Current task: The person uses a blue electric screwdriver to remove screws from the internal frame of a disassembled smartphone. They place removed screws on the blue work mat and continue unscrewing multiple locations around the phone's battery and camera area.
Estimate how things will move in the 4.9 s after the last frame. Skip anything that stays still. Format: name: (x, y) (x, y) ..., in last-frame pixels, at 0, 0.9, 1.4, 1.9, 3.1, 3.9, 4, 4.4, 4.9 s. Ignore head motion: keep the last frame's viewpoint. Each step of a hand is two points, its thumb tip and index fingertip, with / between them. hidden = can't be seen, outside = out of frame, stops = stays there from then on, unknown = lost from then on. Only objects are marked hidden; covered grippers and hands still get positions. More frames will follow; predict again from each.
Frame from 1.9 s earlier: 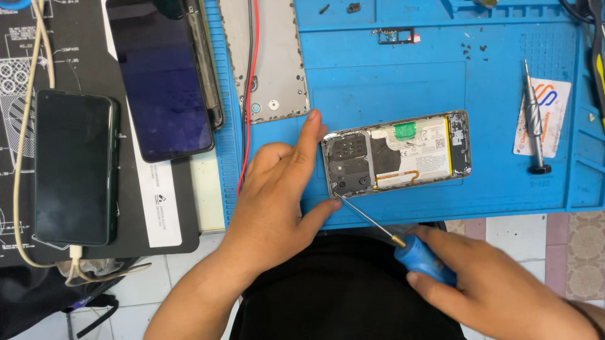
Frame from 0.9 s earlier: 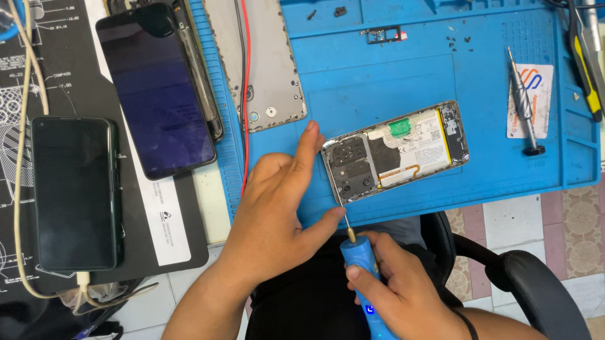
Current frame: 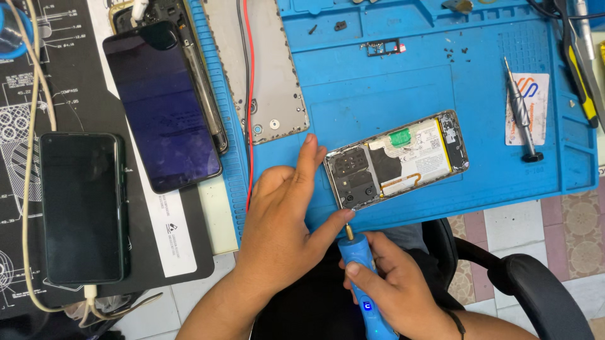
blue electric screwdriver: (356, 255) (498, 199) (546, 182) (537, 169) (567, 167) (579, 170) (578, 171) (574, 171) (561, 173)
disassembled smartphone with exposed battery: (396, 160) (420, 149) (413, 134) (423, 127) (450, 111) (465, 113) (466, 113) (463, 114) (456, 117)
left hand: (348, 218)/(307, 136) (370, 212)/(328, 121) (353, 183)/(318, 101) (399, 183)/(335, 101) (493, 159)/(482, 81) (519, 154)/(508, 81) (521, 154)/(507, 81) (518, 157)/(503, 84) (510, 158)/(491, 86)
right hand: (350, 268)/(344, 241) (493, 228)/(493, 180) (543, 207)/(538, 164) (539, 183)/(535, 152) (574, 180)/(566, 145) (579, 187)/(577, 149) (578, 190)/(576, 149) (575, 194)/(570, 150) (571, 193)/(556, 149)

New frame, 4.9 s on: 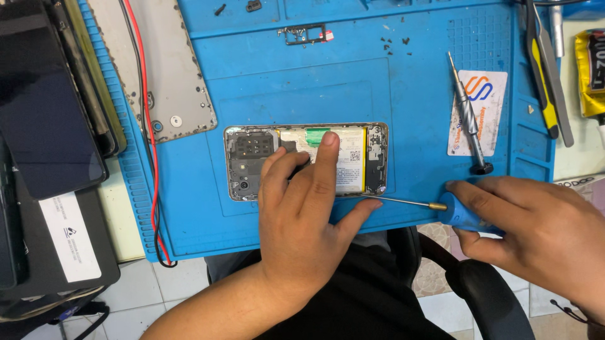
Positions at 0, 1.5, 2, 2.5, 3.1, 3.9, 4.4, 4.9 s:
blue electric screwdriver: (456, 212) (447, 211) (439, 210) (431, 209) (413, 211) (388, 210) stops
disassembled smartphone with exposed battery: (306, 161) (305, 163) (301, 163) (298, 164) (278, 169) (251, 168) (256, 170) (258, 169)
left hand: (378, 206)/(327, 135) (374, 208)/(327, 139) (371, 208)/(322, 141) (363, 207)/(309, 134) (317, 231)/(267, 132) (254, 214)/(125, 114) (283, 213)/(171, 123) (271, 212)/(186, 124)
right hand: (463, 236)/(453, 186) (449, 242)/(446, 187) (445, 241)/(439, 184) (437, 240)/(432, 186) (417, 241)/(411, 189) (394, 234)/(391, 185) stops

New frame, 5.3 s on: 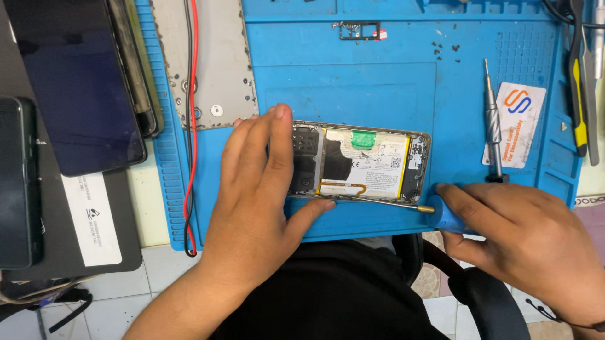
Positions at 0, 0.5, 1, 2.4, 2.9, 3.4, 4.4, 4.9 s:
blue electric screwdriver: (442, 215) (441, 216) (434, 219) (416, 228) (406, 237) (431, 275) (525, 264) (559, 252)
left hand: (329, 204)/(281, 110) (327, 203)/(276, 109) (323, 207)/(285, 112) (298, 208)/(260, 113) (296, 213)/(260, 122) (317, 295)/(324, 257) (262, 69)/(258, 64) outside
right hand: (447, 240)/(448, 192) (444, 243)/(444, 193) (441, 243)/(438, 196) (421, 253)/(423, 205) (406, 255)/(412, 210) (440, 306)/(415, 241) (503, 277)/(516, 241) (530, 257)/(544, 221)

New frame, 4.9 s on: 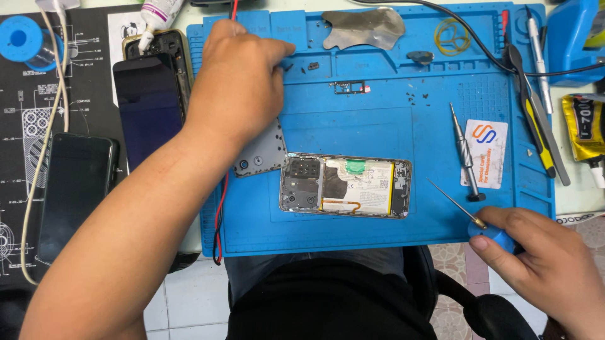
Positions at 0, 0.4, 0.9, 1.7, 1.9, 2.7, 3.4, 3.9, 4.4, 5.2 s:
blue electric screwdriver: (493, 236) (457, 230) (477, 252) (472, 231) (468, 230) (453, 221) (441, 223) (441, 224) (439, 224) (422, 225)
left hand: (276, 76)/(291, 51) (262, 118)/(280, 71) (308, 221)/(322, 133) (321, 214)/(320, 128) (321, 212)/(319, 126) (357, 214)/(329, 163) (367, 206)/(330, 156) (366, 205)/(334, 159) (363, 204)/(328, 161) (355, 208)/(310, 163)
right hand: (473, 240)/(483, 215) (437, 250)/(447, 212) (469, 273)/(466, 230) (482, 247)/(472, 211) (474, 245)/(467, 212) (463, 236)/(448, 199) (447, 245)/(439, 204) (447, 247)/(440, 206) (446, 243)/(437, 204) (429, 249)/(421, 206)

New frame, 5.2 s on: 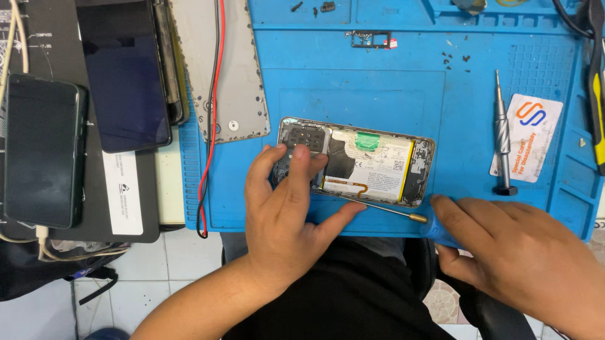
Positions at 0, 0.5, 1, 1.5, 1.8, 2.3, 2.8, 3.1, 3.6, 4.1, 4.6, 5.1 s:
blue electric screwdriver: (438, 227) (416, 232) (406, 236) (403, 238) (406, 238) (409, 239) (458, 230) (437, 224) (451, 220) (464, 224) (453, 226) (439, 232)
disassembled smartphone with exposed battery: (354, 162) (338, 163) (326, 166) (326, 168) (335, 168) (333, 168) (347, 169) (350, 168) (345, 164) (344, 163) (346, 167) (349, 169)
left hand: (358, 202)/(303, 145) (338, 203)/(265, 149) (329, 206)/(261, 152) (330, 208)/(264, 154) (336, 209)/(274, 156) (338, 211)/(276, 157) (364, 210)/(302, 151) (365, 209)/(304, 150) (362, 206)/(298, 147) (360, 206)/(296, 146) (361, 209)/(299, 151) (363, 210)/(303, 154)
right hand: (442, 255)/(440, 204) (416, 262)/(423, 212) (405, 264)/(414, 219) (403, 264)/(410, 217) (404, 265)/(413, 216) (410, 268)/(418, 219) (460, 257)/(456, 206) (446, 254)/(438, 201) (462, 249)/(449, 194) (471, 249)/(460, 195) (459, 252)/(454, 202) (444, 262)/(440, 209)

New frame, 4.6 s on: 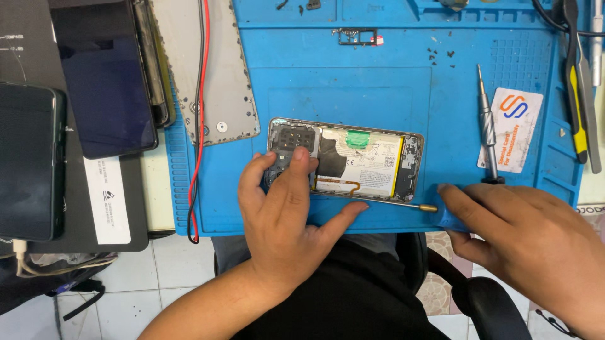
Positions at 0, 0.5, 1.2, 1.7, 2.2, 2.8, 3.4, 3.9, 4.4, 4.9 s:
blue electric screwdriver: (447, 215) (434, 221) (469, 218) (471, 218) (469, 219) (472, 218) (469, 221) stops
disassembled smartphone with exposed battery: (344, 161) (347, 163) (351, 161) (365, 162) (365, 162) (365, 162) (365, 163) (361, 162) stops
left hand: (359, 202)/(298, 145) (362, 203)/(302, 148) (366, 204)/(306, 148) (376, 207)/(318, 148) (375, 206)/(318, 148) (375, 206)/(321, 150) (378, 203)/(324, 147) (377, 202)/(330, 148) (378, 203)/(337, 159) (377, 202)/(337, 162)
right hand: (454, 241)/(447, 192) (440, 250)/(434, 199) (473, 245)/(466, 196) (478, 242)/(468, 193) (475, 240)/(467, 192) (475, 242)/(471, 194) (472, 244)/(468, 197) stops

